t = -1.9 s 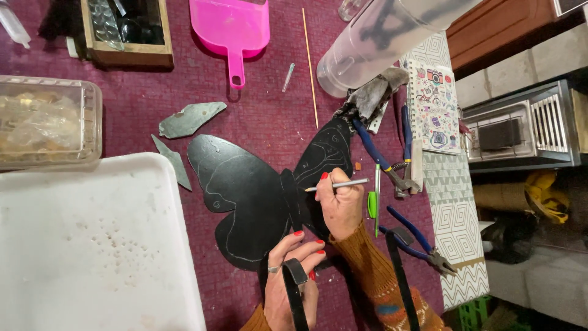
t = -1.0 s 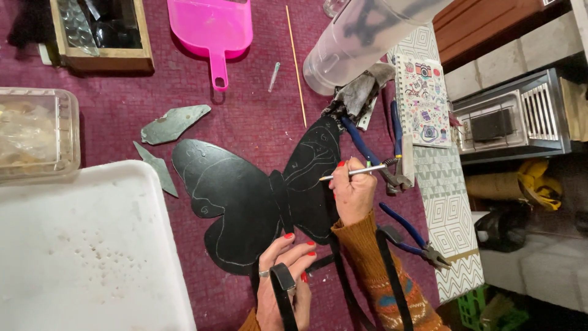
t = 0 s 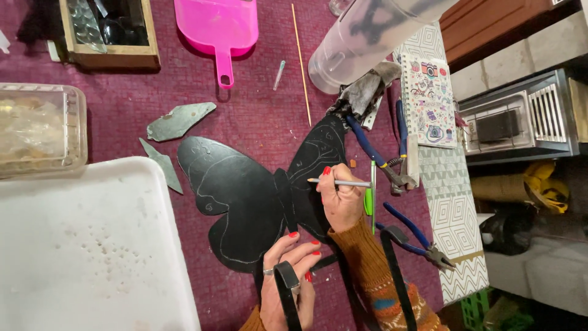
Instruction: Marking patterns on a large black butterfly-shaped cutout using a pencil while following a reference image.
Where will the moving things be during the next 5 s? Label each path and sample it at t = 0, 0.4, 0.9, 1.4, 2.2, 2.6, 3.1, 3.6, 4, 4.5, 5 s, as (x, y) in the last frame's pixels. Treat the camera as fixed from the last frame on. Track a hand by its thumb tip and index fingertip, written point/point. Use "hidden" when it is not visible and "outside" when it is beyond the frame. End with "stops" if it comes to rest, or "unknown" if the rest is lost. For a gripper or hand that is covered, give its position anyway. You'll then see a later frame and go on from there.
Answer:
silver pencil: (339, 182) (338, 182) (338, 183) (345, 181) (347, 180) (347, 179) (405, 179) (335, 201) (324, 199) (336, 204) (354, 205)
left hand: (300, 281)/(316, 256) (301, 281)/(316, 256) (299, 280)/(316, 256) (300, 281)/(315, 258) (299, 279)/(314, 257) (298, 279)/(314, 258) (299, 276)/(314, 256) (296, 275)/(305, 252) stops
right hand: (325, 170)/(325, 182) (325, 169)/(326, 182) (326, 170)/(325, 182) (332, 168)/(333, 182) (334, 168)/(335, 182) (335, 167)/(336, 182) (391, 163)/(383, 180) (319, 189)/(317, 200) (308, 191)/(307, 200) (321, 192)/(322, 204) (338, 193)/(340, 208)

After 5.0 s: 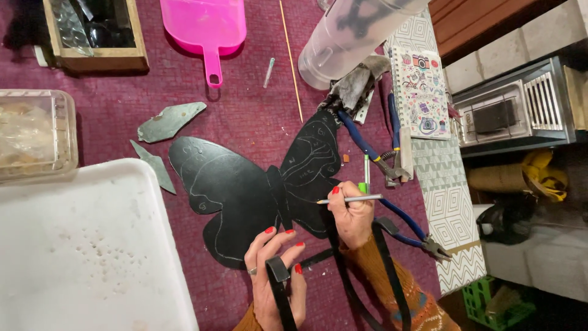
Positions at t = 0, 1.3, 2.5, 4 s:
left hand: (293, 271)/(300, 248) (296, 272)/(292, 244) stops
right hand: (334, 188)/(336, 203) (340, 183)/(340, 198) (325, 187)/(325, 196) (334, 184)/(336, 195)

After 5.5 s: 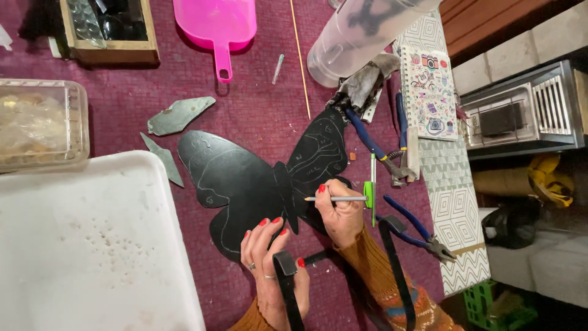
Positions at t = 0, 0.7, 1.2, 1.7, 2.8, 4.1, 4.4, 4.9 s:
silver pencil: (336, 199) (357, 203) (371, 201) (377, 198) (342, 222) (349, 217) (348, 218) (354, 216)
right hand: (320, 186)/(323, 197) (341, 191)/(342, 206) (357, 190)/(354, 199) (363, 186)/(361, 198) (326, 206)/(326, 214) (337, 203)/(339, 213) (337, 204)/(336, 212) (342, 203)/(342, 216)

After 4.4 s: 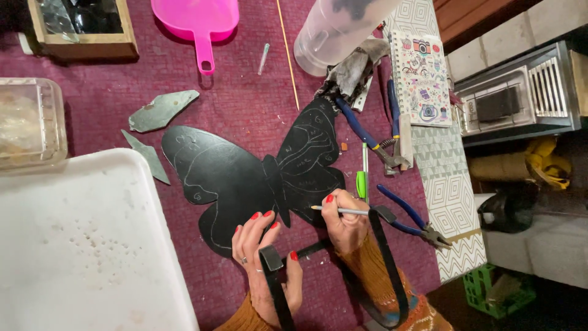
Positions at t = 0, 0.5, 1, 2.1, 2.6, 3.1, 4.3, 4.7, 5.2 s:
silver pencil: (340, 210) (346, 208) (348, 208) (347, 210) (366, 193) (351, 192) (335, 192) stops
right hand: (328, 196)/(328, 204) (334, 195)/(335, 208) (339, 195)/(337, 210) (340, 195)/(339, 211) (357, 185)/(358, 180) (332, 192)/(329, 182) (316, 188)/(319, 194) stops

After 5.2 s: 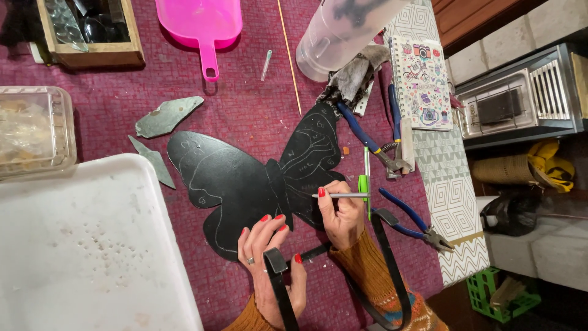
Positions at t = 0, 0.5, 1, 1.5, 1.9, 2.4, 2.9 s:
silver pencil: (341, 195) (412, 205) (413, 237) (417, 219) (387, 172) (441, 162) (305, 284)
black butterfly cutout with metal brackets: (277, 188) (280, 191) (280, 198) (287, 208) (272, 201) (301, 183) (302, 202)
left hand: (297, 261)/(285, 228) (295, 259)/(282, 230) (270, 307)/(257, 278) (224, 328)/(229, 296) (215, 319)/(216, 287) (229, 320)/(230, 290) outside/(294, 303)
right hand: (321, 189)/(324, 194) (400, 201)/(375, 195) (385, 233)/(368, 224) (398, 211)/(382, 205) (368, 168)/(355, 163) (412, 153)/(424, 125) (287, 298)/(289, 281)

